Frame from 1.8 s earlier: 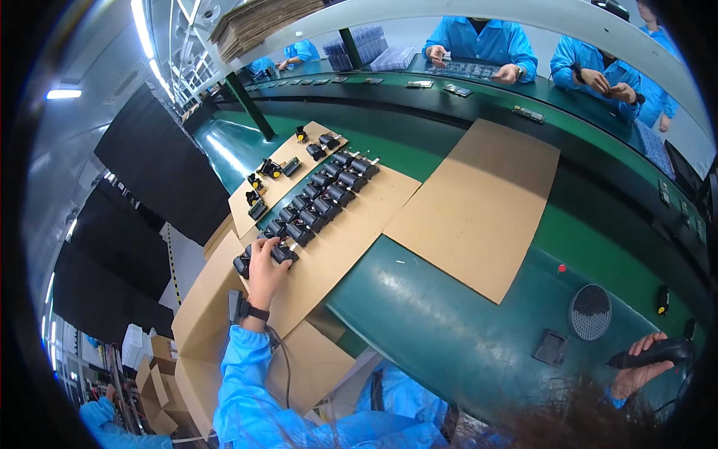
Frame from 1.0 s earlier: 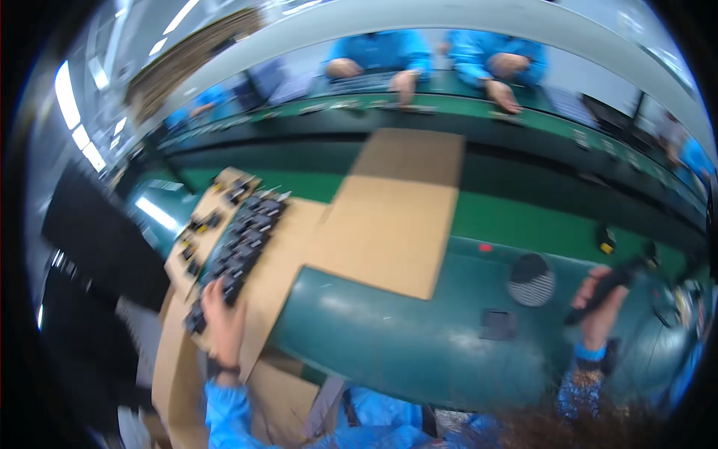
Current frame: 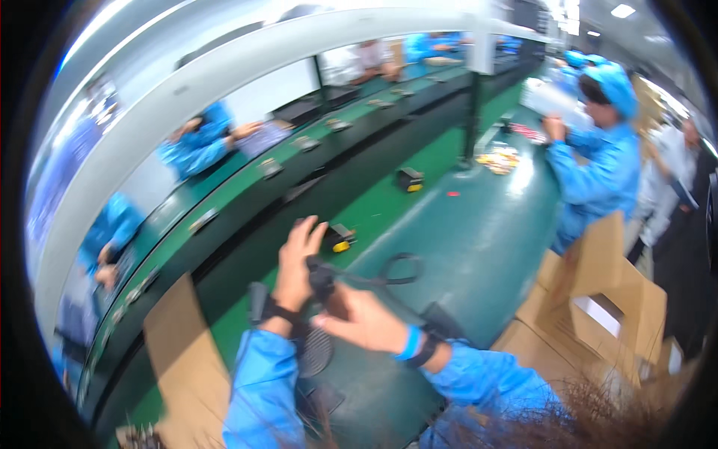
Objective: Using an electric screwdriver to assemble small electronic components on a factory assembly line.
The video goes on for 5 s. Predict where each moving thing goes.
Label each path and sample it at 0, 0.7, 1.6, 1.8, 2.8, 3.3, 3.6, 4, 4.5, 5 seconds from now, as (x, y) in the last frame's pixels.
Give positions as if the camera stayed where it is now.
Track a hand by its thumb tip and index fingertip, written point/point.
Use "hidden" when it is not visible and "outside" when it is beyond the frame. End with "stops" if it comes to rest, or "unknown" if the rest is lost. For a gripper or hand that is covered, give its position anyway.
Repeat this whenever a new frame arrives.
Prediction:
black electric screwdriver: (322, 283) (340, 265) (346, 292) (327, 300) (333, 408) (369, 424) (367, 421) (368, 420) (368, 419) (341, 337)
black module with yellow gear: (338, 238) (285, 275) (314, 401) (315, 401) (304, 406) (305, 404) (305, 405) (305, 404) (308, 403) (311, 403)
left hand: (317, 259)/(320, 227) (295, 291)/(277, 266) (334, 419)/(308, 391) (334, 421)/(307, 391) (304, 408)/(300, 398) (302, 404)/(300, 394) (302, 405)/(301, 394) (302, 405)/(301, 393) (322, 417)/(304, 392) (328, 420)/(304, 394)
right hand: (319, 323)/(318, 286) (329, 300)/(331, 284) (348, 278)/(331, 292) (341, 287)/(313, 302) (355, 441)/(311, 399) (361, 446)/(350, 415) (359, 441)/(348, 412) (358, 440)/(347, 409) (355, 440)/(345, 408) (371, 335)/(323, 302)

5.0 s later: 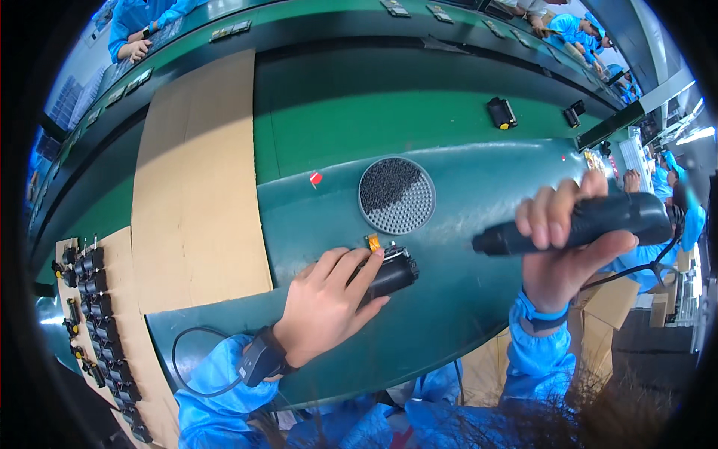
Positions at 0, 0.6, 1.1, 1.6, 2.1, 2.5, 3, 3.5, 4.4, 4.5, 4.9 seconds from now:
black electric screwdriver: (578, 224) (516, 167) (509, 165) (503, 164) (513, 236) (505, 235) (500, 247) (526, 235) (506, 156) (517, 158) (498, 154)
black module with yellow gear: (390, 273) (393, 274) (392, 275) (393, 274) (390, 275) (390, 275) (391, 275) (391, 275) (388, 276) (395, 274) (376, 278)
right hand: (641, 248)/(585, 180) (579, 205)/(491, 143) (563, 203)/(478, 145) (550, 201)/(469, 149) (588, 278)/(487, 222) (578, 280)/(474, 225) (553, 302)/(453, 240) (581, 282)/(483, 214) (556, 182)/(478, 141) (560, 185)/(485, 143) (526, 190)/(450, 140)

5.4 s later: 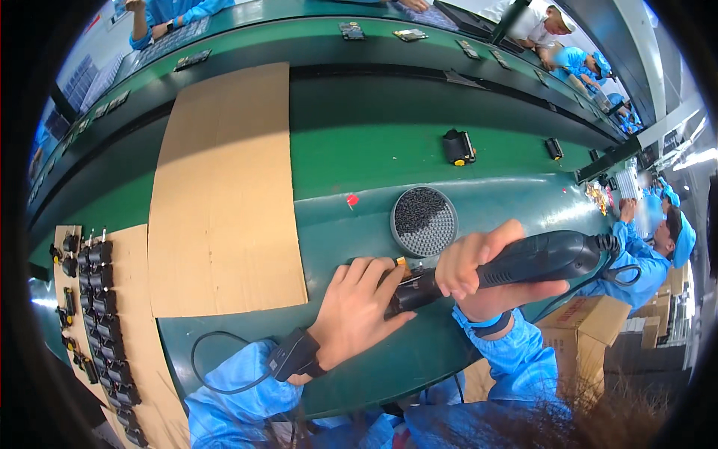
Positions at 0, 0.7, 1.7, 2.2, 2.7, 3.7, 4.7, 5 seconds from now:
black electric screwdriver: (522, 260) (503, 266) (560, 242) (558, 234) (556, 233) (530, 229) (495, 240) (500, 237)
round grey screw tray: (424, 221) (424, 221) (424, 221) (424, 221) (424, 221) (424, 221) (424, 221) (352, 227)
black module with yellow gear: (412, 292) (407, 295) (426, 299) (439, 293) (323, 350) (131, 411) (147, 439) (147, 439)
left hand: (406, 316)/(402, 269) (411, 315)/(406, 271) (402, 317)/(400, 268) (394, 314)/(389, 277) (318, 355)/(308, 319) (145, 409)/(116, 401) (368, 266)/(361, 189) (353, 263)/(353, 190)
right hand: (575, 293)/(490, 252) (558, 301)/(469, 258) (602, 272)/(537, 230) (590, 250)/(532, 222) (584, 252)/(533, 222) (553, 227)/(519, 207) (455, 238)/(463, 230) (463, 232)/(470, 228)

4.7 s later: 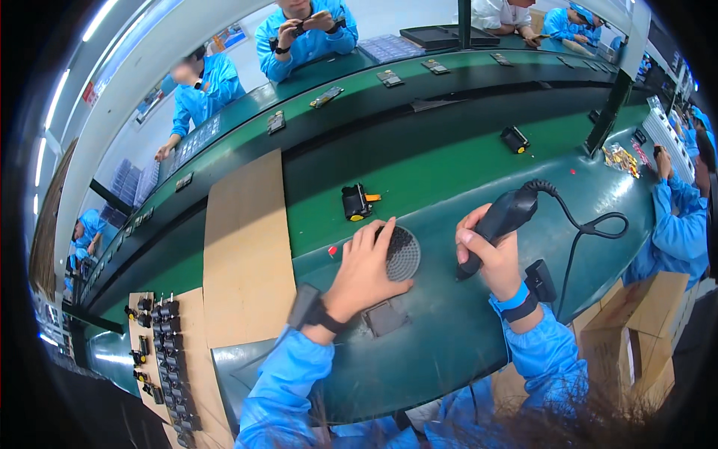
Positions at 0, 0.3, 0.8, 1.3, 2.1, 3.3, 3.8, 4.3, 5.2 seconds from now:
black electric screwdriver: (499, 227) (506, 223) (514, 216) (521, 214) (530, 214) (545, 210) (554, 205) stops
round grey screw tray: (397, 254) (385, 251) (396, 256) (413, 233) (429, 229) (448, 202) (455, 196) (469, 213) (468, 223)
left hand: (408, 282)/(387, 219) (397, 283)/(382, 222) (411, 278)/(395, 220) (429, 260)/(414, 202) (443, 253)/(427, 197) (462, 229)/(439, 179) (468, 214)/(442, 169) (478, 236)/(466, 186) (323, 218)/(359, 193)
right hand: (462, 235)/(469, 227) (470, 228)/(476, 224) (486, 215)/(489, 213) (490, 218)/(496, 214) (497, 219)/(504, 213) (512, 215)/(520, 208) (523, 212)/(530, 206) stops

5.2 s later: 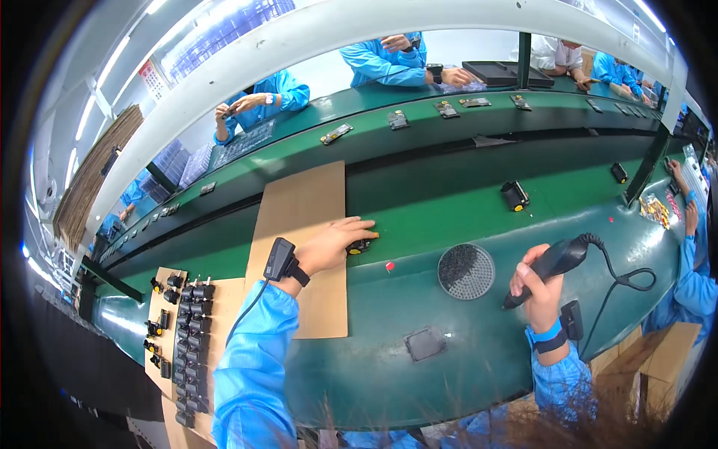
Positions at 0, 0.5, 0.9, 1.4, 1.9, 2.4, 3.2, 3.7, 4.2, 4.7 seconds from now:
black electric screwdriver: (549, 268) (549, 265) (549, 263) (548, 268) (556, 276) (556, 276) (519, 251) (517, 250) (484, 298) (473, 301)
black module with yellow gear: (358, 242) (362, 240) (426, 336) (430, 339) (435, 331) (430, 331) (432, 333) (429, 331) stops
left hand: (337, 243)/(373, 225) (353, 252)/(366, 226) (423, 356)/(416, 320) (423, 362)/(422, 318) (425, 351)/(432, 309) (426, 352)/(426, 318) stops
right hand: (520, 268)/(528, 259) (521, 265)/(528, 250) (516, 266)/(524, 249) (510, 275)/(521, 258) (545, 282)/(536, 262) (570, 289)/(543, 261) (491, 250)/(498, 250) (490, 250)/(496, 248) (475, 307)/(473, 290) (450, 311)/(457, 298)

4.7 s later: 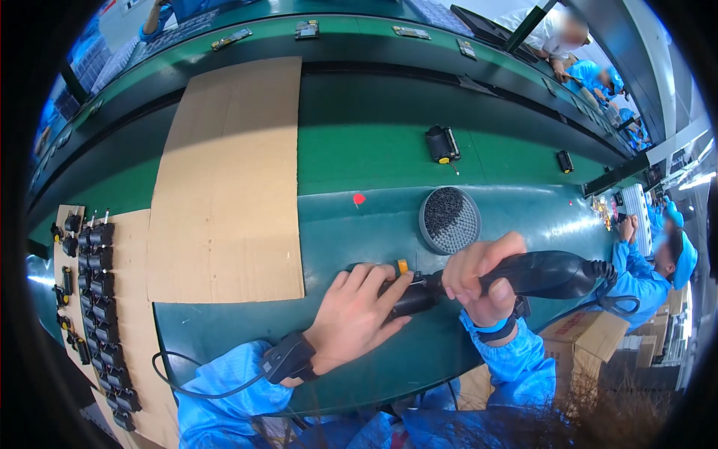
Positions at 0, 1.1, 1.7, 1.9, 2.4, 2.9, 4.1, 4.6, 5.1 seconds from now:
black electric screwdriver: (523, 276) (527, 277) (546, 229) (542, 225) (538, 227) (535, 275) (491, 275) (553, 268) (541, 258)
right hand: (503, 288)/(488, 265) (481, 294)/(488, 267) (527, 215)/(528, 211) (524, 211)/(525, 208) (512, 215)/(516, 214) (529, 278)/(521, 262) (415, 285)/(435, 283) (524, 264)/(530, 256) (510, 254)/(517, 252)

